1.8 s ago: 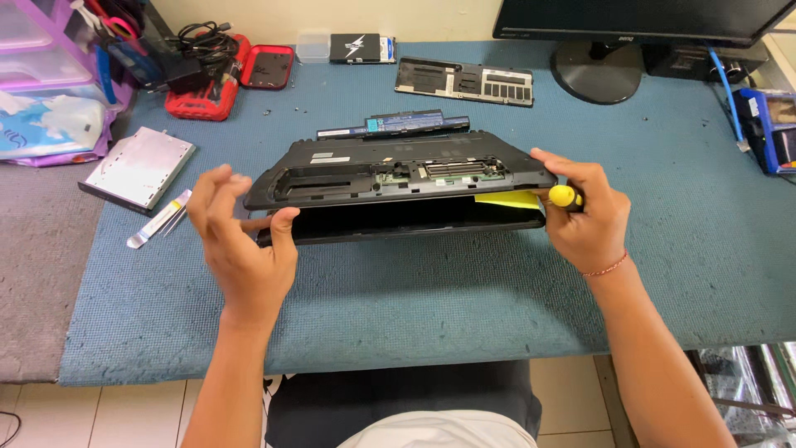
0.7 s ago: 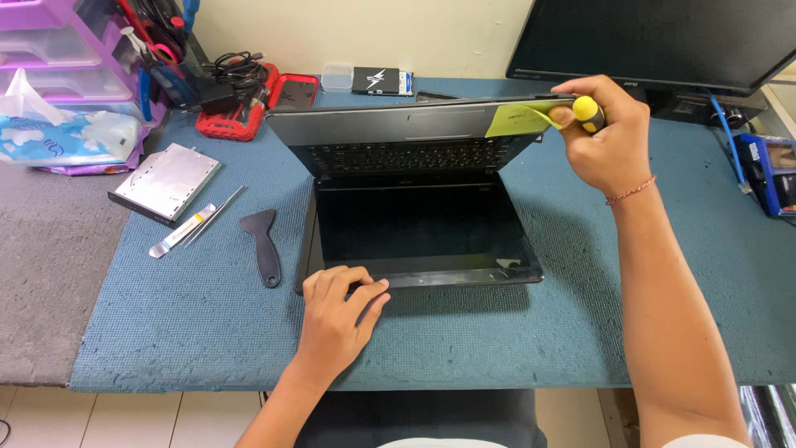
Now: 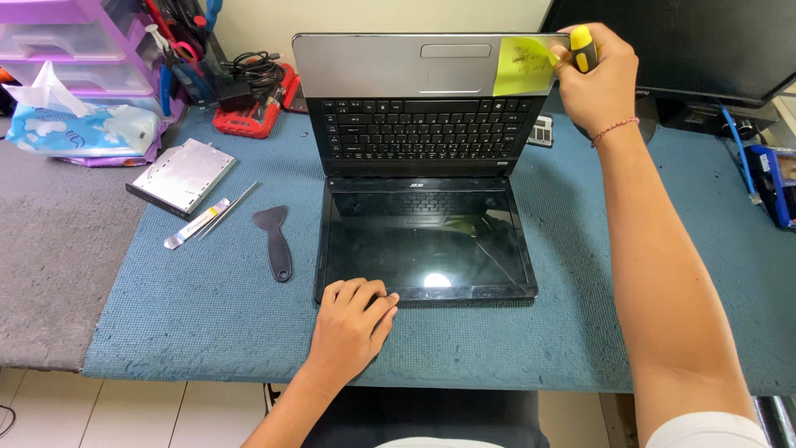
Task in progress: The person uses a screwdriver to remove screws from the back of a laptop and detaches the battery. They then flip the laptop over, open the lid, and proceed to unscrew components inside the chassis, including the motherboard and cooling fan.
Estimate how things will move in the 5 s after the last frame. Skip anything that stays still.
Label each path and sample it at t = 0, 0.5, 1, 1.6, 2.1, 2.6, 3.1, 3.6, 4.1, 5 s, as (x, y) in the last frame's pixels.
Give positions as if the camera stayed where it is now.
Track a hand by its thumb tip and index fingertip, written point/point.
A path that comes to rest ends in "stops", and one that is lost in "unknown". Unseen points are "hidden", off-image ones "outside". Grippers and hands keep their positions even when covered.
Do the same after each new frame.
black laptop body: (419, 184) (419, 185) (416, 184) (418, 167) stops
silver keyboard and palm rest panel: (424, 100) (423, 102) (422, 108) (426, 146) (428, 232) (421, 247) stops
yellow and black screwdriver: (582, 47) (594, 48) (584, 94) (599, 142) (587, 267) (549, 305) (589, 217) (570, 188) stops
left hand: (391, 304)/(392, 304) (400, 307)/(395, 299) (332, 120)/(286, 76) (315, 136)/(299, 130) (302, 251)/(309, 253) (312, 277)/(322, 268) (300, 238)/(306, 218) (315, 205)/(319, 195) (303, 200)/(308, 193) (302, 200)/(307, 193)
right hand: (556, 46)/(558, 42) (558, 48)/(569, 38) (563, 82)/(567, 61) (568, 131)/(567, 123) (562, 249)/(556, 240) (546, 281)/(534, 280) (578, 222)/(578, 208) (563, 197)/(570, 190) stops

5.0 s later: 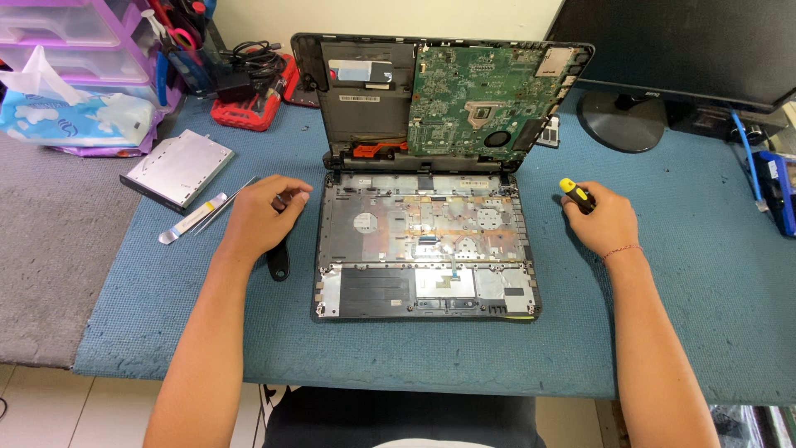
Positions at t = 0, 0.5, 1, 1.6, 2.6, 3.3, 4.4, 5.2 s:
green motherboard with fan: (481, 101) (481, 101) (481, 101) (481, 101) (481, 101) (487, 105) (466, 135) (461, 210)
yellow and black screwdriver: (576, 194) (576, 194) (576, 194) (577, 192) (584, 184) (595, 129) (550, 164) (550, 187)
left hand: (304, 198)/(310, 191) (304, 198)/(309, 192) (304, 198)/(309, 192) (304, 199)/(310, 191) (313, 200)/(322, 196) (429, 145)/(410, 120) (403, 145)/(402, 140) (390, 185)/(404, 190)
right hand: (567, 201)/(574, 191) (567, 202)/(572, 192) (566, 202)/(572, 192) (561, 195)/(574, 186) (568, 192)/(581, 175) (578, 127)/(567, 120) (536, 151)/(537, 144) (527, 170)/(518, 171)

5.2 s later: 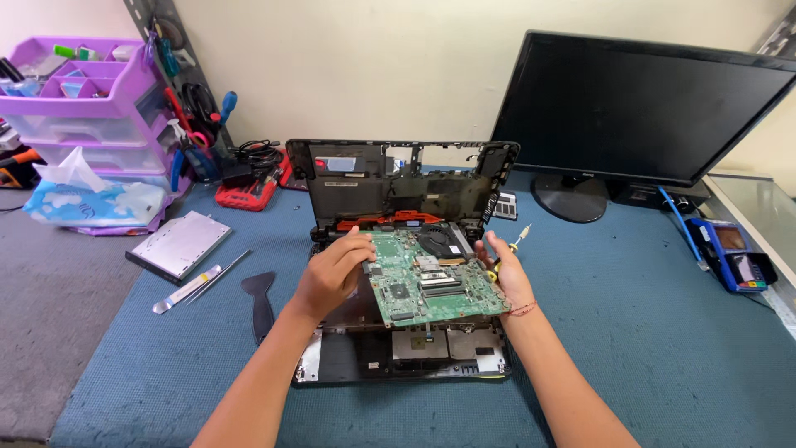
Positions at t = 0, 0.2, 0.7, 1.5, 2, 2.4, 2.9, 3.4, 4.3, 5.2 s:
green motherboard with fan: (430, 274) (432, 274) (427, 286) (430, 303) stops
yellow and black screwdriver: (507, 253) (511, 250) (509, 235) (505, 241) (508, 238) (516, 238) stops
left hand: (364, 252)/(375, 256) (365, 251)/(375, 256) (365, 265)/(369, 251) (368, 290)/(378, 263) (367, 293)/(375, 257) (368, 297)/(375, 258) (369, 294)/(372, 258) (370, 288)/(371, 256) stops
right hand: (485, 238)/(480, 239) (480, 240)/(487, 234) (479, 240)/(487, 223) (479, 252)/(479, 244) (491, 240)/(481, 241) (501, 233)/(490, 236) stops

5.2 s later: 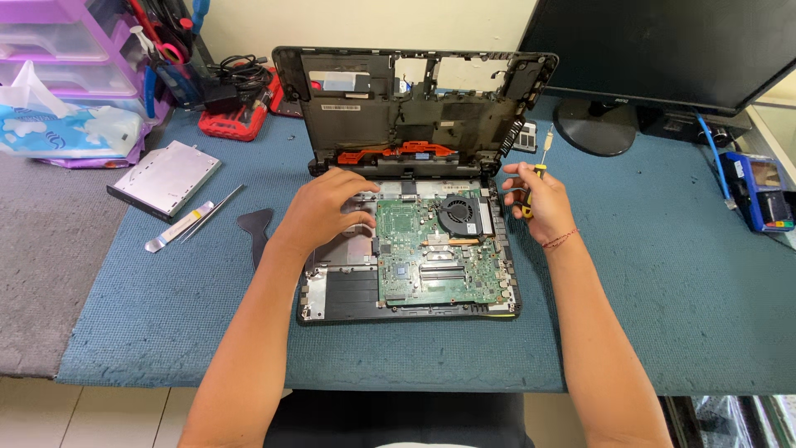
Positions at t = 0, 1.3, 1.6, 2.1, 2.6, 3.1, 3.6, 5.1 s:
yellow and black screwdriver: (539, 172) (477, 162) (479, 167) (488, 169) (475, 169) (466, 171) (463, 172) (438, 174)
left hand: (377, 221)/(376, 190) (404, 164)/(400, 156) (395, 151)/(388, 150) (391, 153)/(386, 159) (395, 158)/(391, 162) (391, 155)/(387, 157) (394, 156)/(390, 158) (394, 154)/(394, 146)
right hand: (521, 166)/(508, 169) (462, 151)/(457, 164) (464, 158)/(460, 166) (473, 157)/(465, 164) (469, 174)/(471, 163) (462, 174)/(463, 161) (462, 176)/(461, 166) (436, 177)/(436, 164)

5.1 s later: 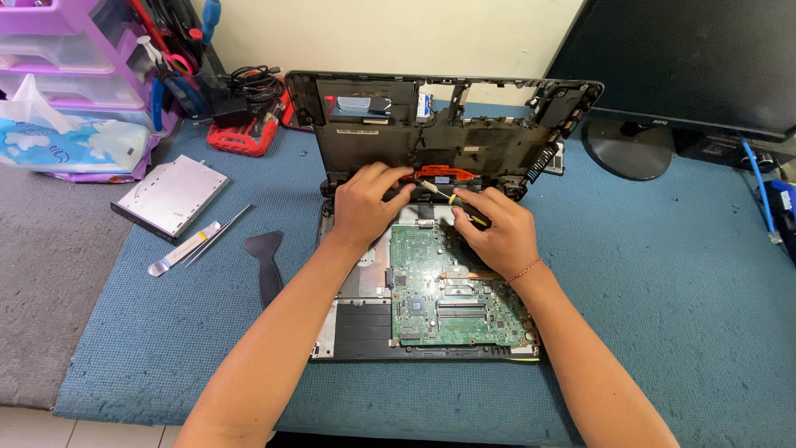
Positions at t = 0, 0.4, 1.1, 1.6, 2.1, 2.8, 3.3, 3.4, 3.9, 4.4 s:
yellow and black screwdriver: (459, 204) (460, 203) (462, 202) (464, 202) (464, 201) (476, 199) stops
right hand: (456, 207)/(456, 193) (456, 203)/(456, 191) (460, 204)/(460, 191) (462, 203)/(461, 190) (461, 204)/(462, 190) (472, 202)/(474, 191) stops

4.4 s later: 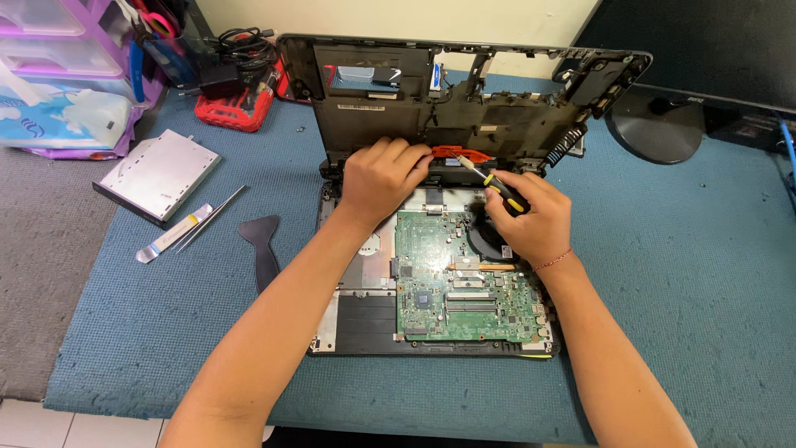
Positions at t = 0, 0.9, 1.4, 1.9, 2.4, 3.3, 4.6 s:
yellow and black screwdriver: (495, 184) (485, 187) (483, 187) (480, 188) (479, 186) (476, 187) (513, 178)
right hand: (488, 186)/(493, 174) (478, 189)/(481, 165) (478, 188)/(476, 173) (475, 188)/(472, 172) (474, 185)/(472, 172) (471, 186)/(469, 173) (506, 181)/(511, 166)

